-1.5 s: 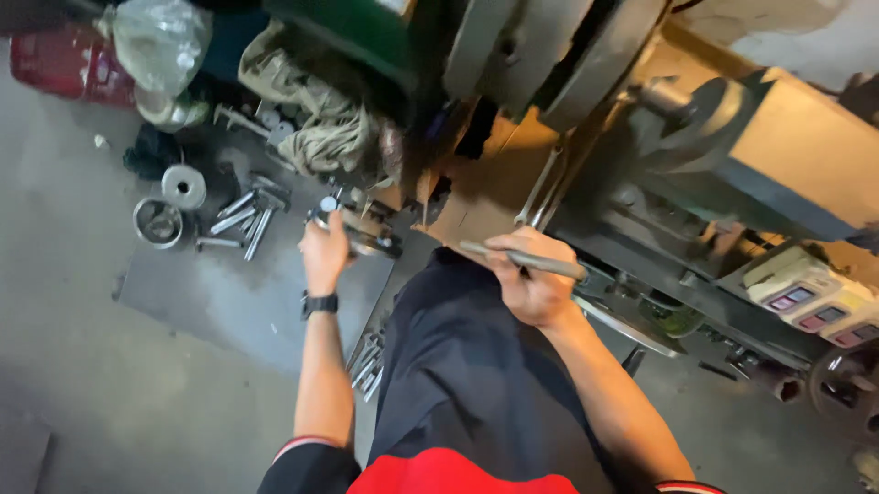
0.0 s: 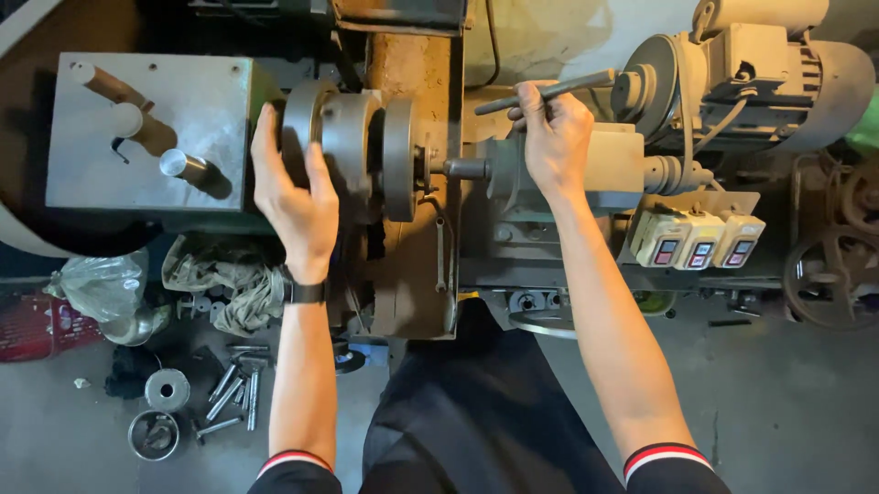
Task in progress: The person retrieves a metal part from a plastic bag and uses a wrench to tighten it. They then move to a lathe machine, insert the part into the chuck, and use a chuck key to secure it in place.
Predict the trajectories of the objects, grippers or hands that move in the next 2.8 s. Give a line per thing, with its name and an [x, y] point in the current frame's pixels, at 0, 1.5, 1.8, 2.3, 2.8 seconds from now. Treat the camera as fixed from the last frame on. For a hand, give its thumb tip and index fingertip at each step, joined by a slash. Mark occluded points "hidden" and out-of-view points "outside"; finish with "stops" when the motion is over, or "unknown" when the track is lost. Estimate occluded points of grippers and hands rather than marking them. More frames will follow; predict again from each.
T-handle chuck key: [545, 93] [516, 92] [520, 91] stops
left hand: [312, 154]/[267, 119] [325, 199]/[282, 174] [327, 205]/[282, 183] [324, 208]/[281, 190] [320, 101]/[294, 76]
right hand: [523, 84]/[519, 91] [503, 90]/[505, 92] [503, 91]/[506, 93] [504, 88]/[506, 95] [511, 85]/[510, 91]

